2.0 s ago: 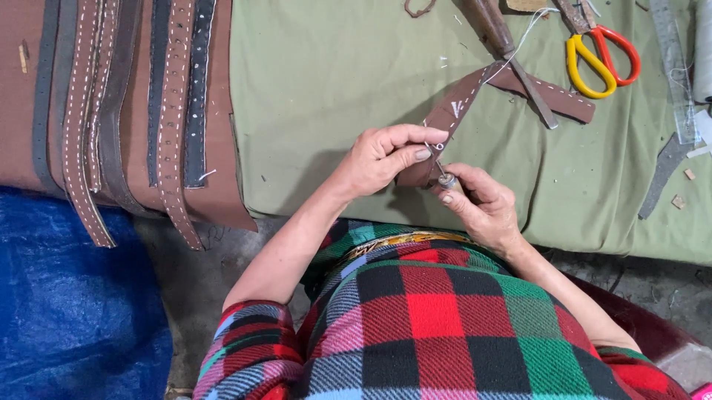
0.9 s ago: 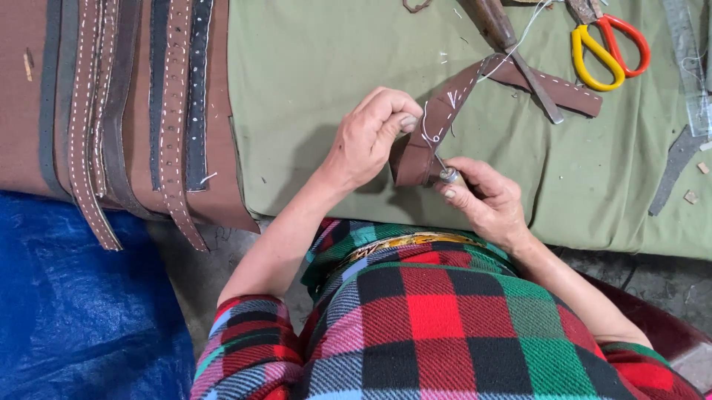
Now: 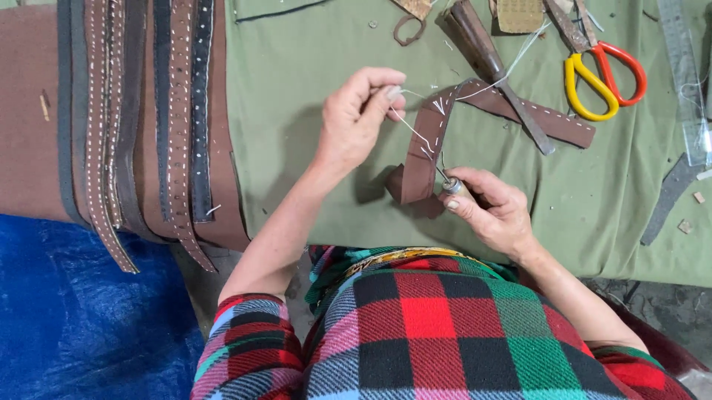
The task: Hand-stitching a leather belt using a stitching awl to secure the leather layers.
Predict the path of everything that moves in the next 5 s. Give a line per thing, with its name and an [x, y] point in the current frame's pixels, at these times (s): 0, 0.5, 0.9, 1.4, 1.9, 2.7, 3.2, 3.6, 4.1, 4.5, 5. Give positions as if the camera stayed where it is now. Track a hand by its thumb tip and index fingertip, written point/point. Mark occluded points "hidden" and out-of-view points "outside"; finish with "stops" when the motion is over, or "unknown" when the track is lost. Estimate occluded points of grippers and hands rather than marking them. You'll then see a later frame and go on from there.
brown leather strap: [434, 117] [429, 99] [422, 88] [437, 78] [422, 69] [410, 59] [417, 58] [421, 55] [424, 59] [438, 63] [448, 64]
wooden-handled stitching awl: [454, 187] [457, 165] [450, 155] [442, 169] [450, 140] [431, 129] [434, 132] [438, 137] [439, 144] stops
white thread: [428, 98] [462, 76] [449, 56] [458, 64] [463, 62] [471, 58] [471, 58] [471, 58] [471, 58] [466, 56] [468, 52]
left hand: [390, 91]/[400, 83] [389, 62]/[396, 53] [395, 62]/[408, 46] [421, 56]/[434, 35] [393, 77]/[407, 67] [420, 108]/[405, 98] [416, 88]/[415, 91] [417, 83]/[416, 86] [414, 95]/[418, 87] [416, 106]/[414, 94] [425, 105]/[428, 99]
right hand: [451, 203]/[451, 176] [454, 180]/[455, 155] [447, 167]/[447, 143] [442, 180]/[434, 157] [446, 151]/[443, 131] [419, 139]/[431, 113] [420, 147]/[422, 147] [423, 155]/[424, 146] [435, 153]/[426, 155] [435, 157]/[445, 134] [433, 163]/[437, 137]

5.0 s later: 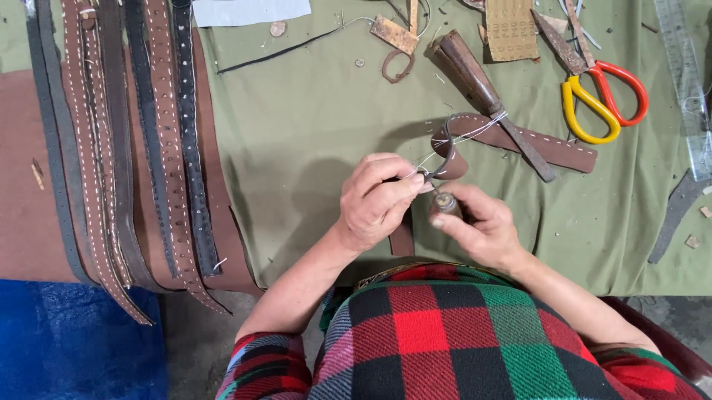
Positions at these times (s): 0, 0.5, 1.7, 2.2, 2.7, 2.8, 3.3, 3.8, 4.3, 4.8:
brown leather strap: [442, 141] [442, 145] [409, 127] [409, 127] [410, 131] [409, 130] [412, 131] [406, 126] [411, 130] [409, 132]
wooden-handled stitching awl: [444, 201] [452, 199] [456, 198] [458, 200] [456, 206] [460, 202] [462, 208] [456, 202] [458, 210] [457, 204]
left hand: [422, 181]/[424, 179] [420, 184]/[424, 183] [412, 169]/[428, 152] [409, 167]/[431, 162] [409, 167]/[430, 163] [409, 166]/[430, 162] [414, 174]/[439, 176] [408, 168]/[433, 166] [414, 173]/[437, 164] [409, 172]/[430, 162]
right hand: [434, 219]/[436, 193] [439, 217]/[444, 189] [450, 217]/[450, 185] [450, 218]/[451, 189] [463, 214]/[449, 204] [457, 218]/[453, 191] [475, 218]/[452, 206] [454, 222]/[449, 192] [464, 219]/[447, 202] [453, 220]/[449, 196]

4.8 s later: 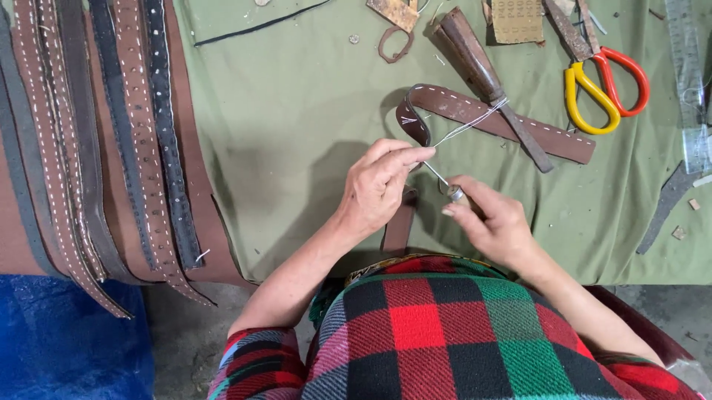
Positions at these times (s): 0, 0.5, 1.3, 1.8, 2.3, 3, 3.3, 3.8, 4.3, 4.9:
brown leather strap: [409, 117] [408, 114] [412, 113] [407, 110] [408, 108] [400, 101] [411, 93] stops
wooden-handled stitching awl: [455, 193] [455, 190] [459, 193] [458, 202] [460, 191] [558, 121] [572, 132] stops
white thread: [465, 127] [465, 127] [464, 129] [461, 128] [455, 140] [455, 140] [455, 140] [513, 130] [443, 140] [433, 141]
left hand: [407, 160]/[431, 150] [408, 158]/[430, 144] [411, 152]/[422, 137] [405, 148]/[425, 140] [407, 146]/[410, 134] [397, 134]/[400, 125] [418, 125]/[416, 112] [424, 132]/[425, 120] stops
right hand: [450, 211]/[447, 185] [444, 207]/[457, 177] [447, 209]/[458, 177] [467, 192]/[445, 206] [465, 199]/[447, 191] [553, 133]/[578, 109] [457, 130]/[477, 100] [442, 120]/[438, 110] [449, 117]/[453, 108] [448, 120]/[451, 111]

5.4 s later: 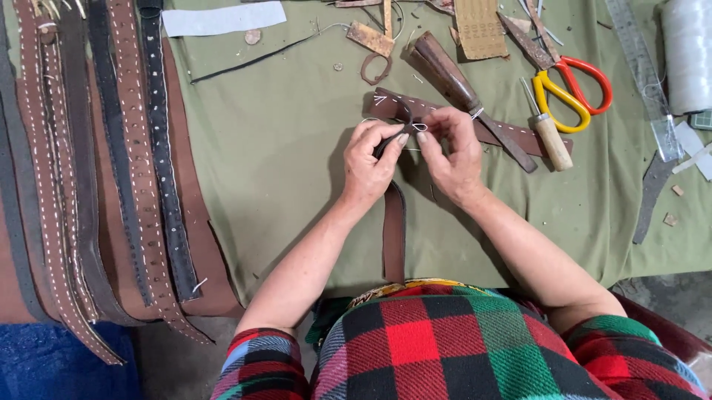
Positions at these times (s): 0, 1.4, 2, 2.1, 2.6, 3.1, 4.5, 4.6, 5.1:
right hand: [423, 131]/[432, 115] [422, 128]/[427, 116] [429, 131]/[443, 102] [419, 131]/[433, 105] [449, 118]/[458, 94] [453, 110]/[456, 101] [436, 144]/[430, 132] [436, 144]/[430, 139] [457, 135]/[445, 143]

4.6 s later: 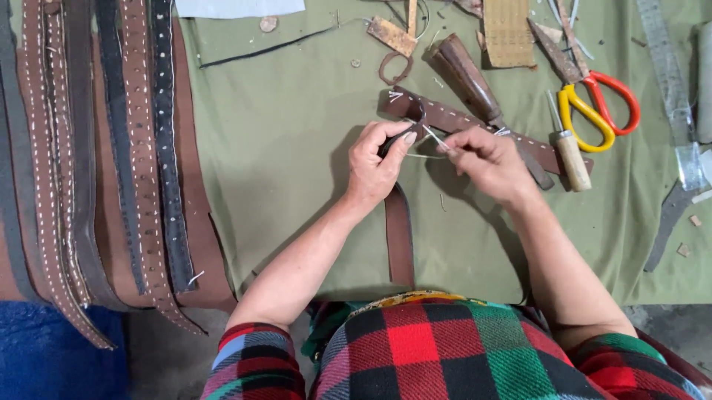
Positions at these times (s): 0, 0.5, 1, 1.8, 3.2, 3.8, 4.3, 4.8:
wooden-handled stitching awl: [567, 149] [567, 149] [567, 149] [567, 149] [476, 200] [448, 191] [453, 190] [457, 183]
white thread: [434, 138] [445, 137] [469, 123] [494, 117] [516, 111] stops
left hand: [413, 133]/[411, 124] [411, 133]/[410, 125] [406, 130]/[405, 121] [389, 118]/[400, 114] [389, 125]/[397, 104] [393, 133]/[404, 110] [409, 141]/[393, 100] [414, 154]/[391, 126]
right hand: [453, 154]/[446, 148] [476, 147]/[464, 154] [534, 120]/[533, 140] [538, 103]/[538, 103] [475, 206]/[470, 183] [447, 197]/[446, 175] [449, 196]/[449, 175] [453, 190]/[455, 168]

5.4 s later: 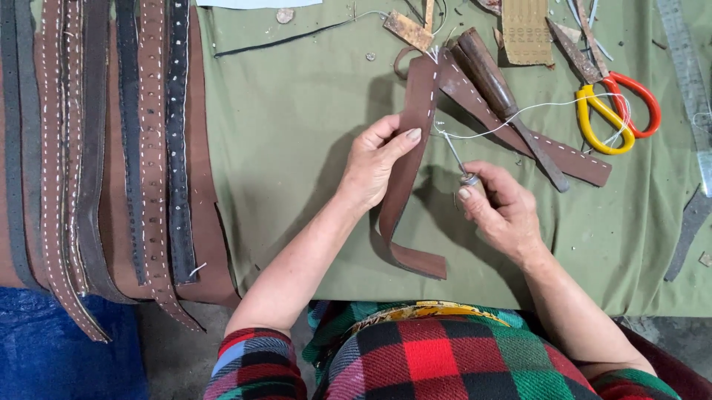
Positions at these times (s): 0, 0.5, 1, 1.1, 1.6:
brown leather strap: [422, 84] [427, 86] [428, 89] [427, 89] [413, 97]
wooden-handled stitching awl: [469, 180] [465, 180] [464, 180] [463, 180] [522, 169]
left hand: [422, 133]/[421, 119] [427, 138]/[425, 123] [429, 143]/[427, 130] [432, 144]/[428, 130] [424, 135]/[420, 128]
right hand: [464, 192]/[465, 169] [459, 191]/[459, 170] [458, 189]/[457, 170] [456, 190]/[456, 171] [494, 169]/[512, 154]

